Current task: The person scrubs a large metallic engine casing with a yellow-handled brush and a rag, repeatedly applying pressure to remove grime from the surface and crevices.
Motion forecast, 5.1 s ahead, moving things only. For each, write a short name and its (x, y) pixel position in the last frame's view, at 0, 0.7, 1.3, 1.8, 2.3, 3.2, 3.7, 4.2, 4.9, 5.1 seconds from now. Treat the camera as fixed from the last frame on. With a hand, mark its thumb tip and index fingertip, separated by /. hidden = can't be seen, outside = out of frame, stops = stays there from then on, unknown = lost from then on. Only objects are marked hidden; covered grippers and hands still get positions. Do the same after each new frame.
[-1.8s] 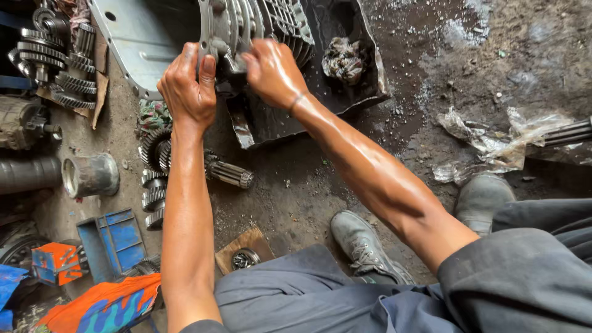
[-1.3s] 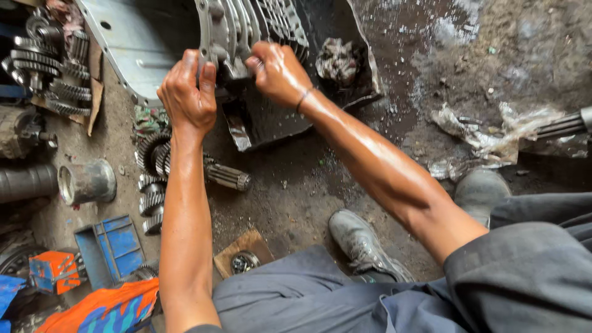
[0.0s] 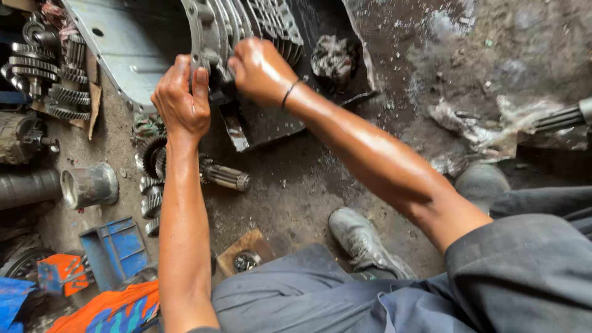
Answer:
large ribbed metal engine casing: (194, 39) (194, 42) (194, 43) (190, 53) (187, 57) (193, 42) (192, 44) (184, 63) outside outside
yellow-handled brush: hidden (274, 121) (264, 69) (312, 86) (350, 100) stops
dirty grey crumpled rag: (333, 58) (333, 58) (333, 58) (324, 58) (274, 63) (236, 61) (233, 41) (313, 82) (325, 39) (306, 35)
left hand: (203, 66)/(196, 68) (202, 67)/(196, 70) (200, 69)/(198, 73) (201, 71)/(195, 69) (202, 72)/(195, 71) (202, 68)/(195, 68) (205, 65)/(196, 67) (198, 80)/(191, 79) (203, 64)/(193, 65) (207, 65)/(195, 73)
right hand: (239, 60)/(248, 59) (238, 68)/(249, 74) (265, 71)/(274, 77) (329, 83)/(327, 65) (285, 73)/(279, 59) (248, 77)/(234, 46) (249, 72)/(222, 31) (318, 88)/(311, 76) (312, 62)/(310, 58) (301, 48)/(297, 45)

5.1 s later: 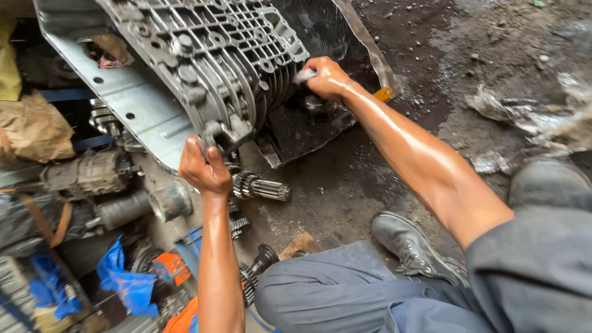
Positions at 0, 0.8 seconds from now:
large ribbed metal engine casing: (180, 69) (199, 66)
dirty grey crumpled rag: (306, 76) (288, 102)
right hand: (304, 84)/(301, 80) (293, 109)/(284, 96)

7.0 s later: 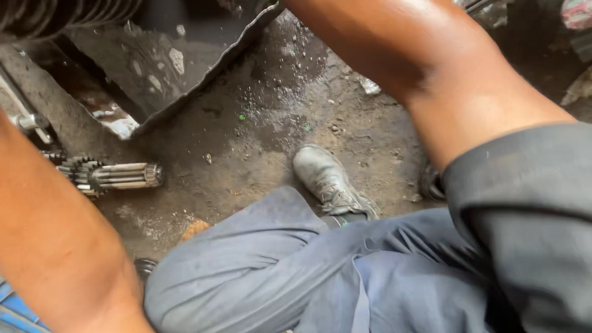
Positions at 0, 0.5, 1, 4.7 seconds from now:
large ribbed metal engine casing: hidden hidden (60, 11) (24, 21)

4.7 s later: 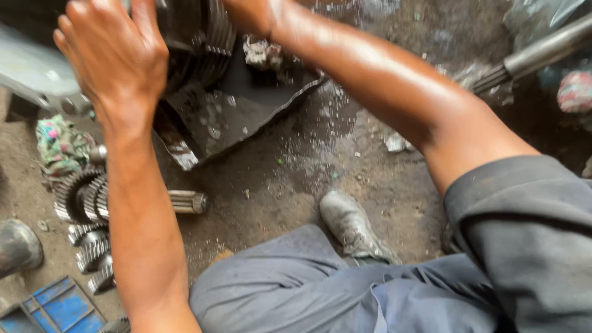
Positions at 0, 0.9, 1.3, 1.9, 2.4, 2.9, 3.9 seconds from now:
large ribbed metal engine casing: (162, 37) outside outside outside outside outside (86, 18)
yellow-handled brush: hidden (295, 8) (295, 12) (283, 1) outside (282, 9) outside
left hand: outside/(121, 14) outside outside outside outside outside outside

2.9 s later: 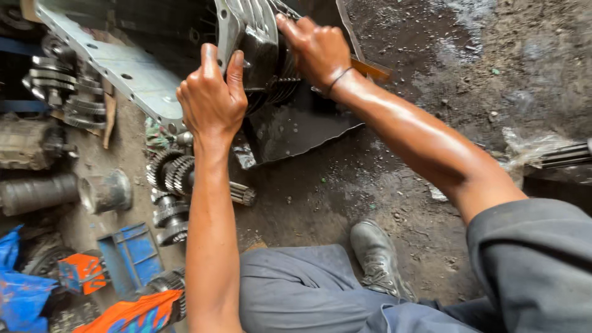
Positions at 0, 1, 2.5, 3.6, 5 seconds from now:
large ribbed metal engine casing: (199, 44) (199, 70) (194, 56) (203, 73) (197, 68)
yellow-handled brush: (353, 64) (370, 2) outside outside outside
left hand: (238, 50)/(218, 56) (239, 50)/(220, 53) (242, 50)/(223, 57) (246, 46)/(227, 44) (246, 45)/(228, 44)
right hand: (309, 25)/(291, 5) (302, 18)/(302, 17) (297, 0)/(300, 3) outside outside

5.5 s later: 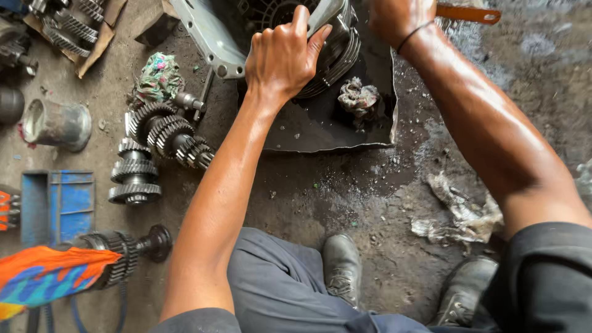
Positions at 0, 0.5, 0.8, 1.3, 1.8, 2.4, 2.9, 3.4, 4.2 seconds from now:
large ribbed metal engine casing: (268, 23) (270, 29) (263, 31) (263, 28) (268, 27) (290, 10) (297, 10) (300, 22) (315, 10)
yellow-handled brush: (449, 12) (428, 52) (416, 74) (414, 75) (422, 75) (400, 87) (392, 90) hidden hidden
left hand: (327, 27)/(302, 27) (326, 26)/(302, 12) (326, 28)/(301, 23) (325, 26)/(300, 26) (326, 23)/(302, 13) (326, 17)/(304, 14) (325, 17)/(304, 19) (330, 17)/outside (330, 14)/(309, 16)
right hand: (379, 3)/(382, 11) (376, 20)/(376, 18) (373, 34)/(373, 27) (372, 29)/(371, 18) (371, 24)/(373, 16) (368, 42)/(368, 37) (363, 43)/(360, 33) unknown

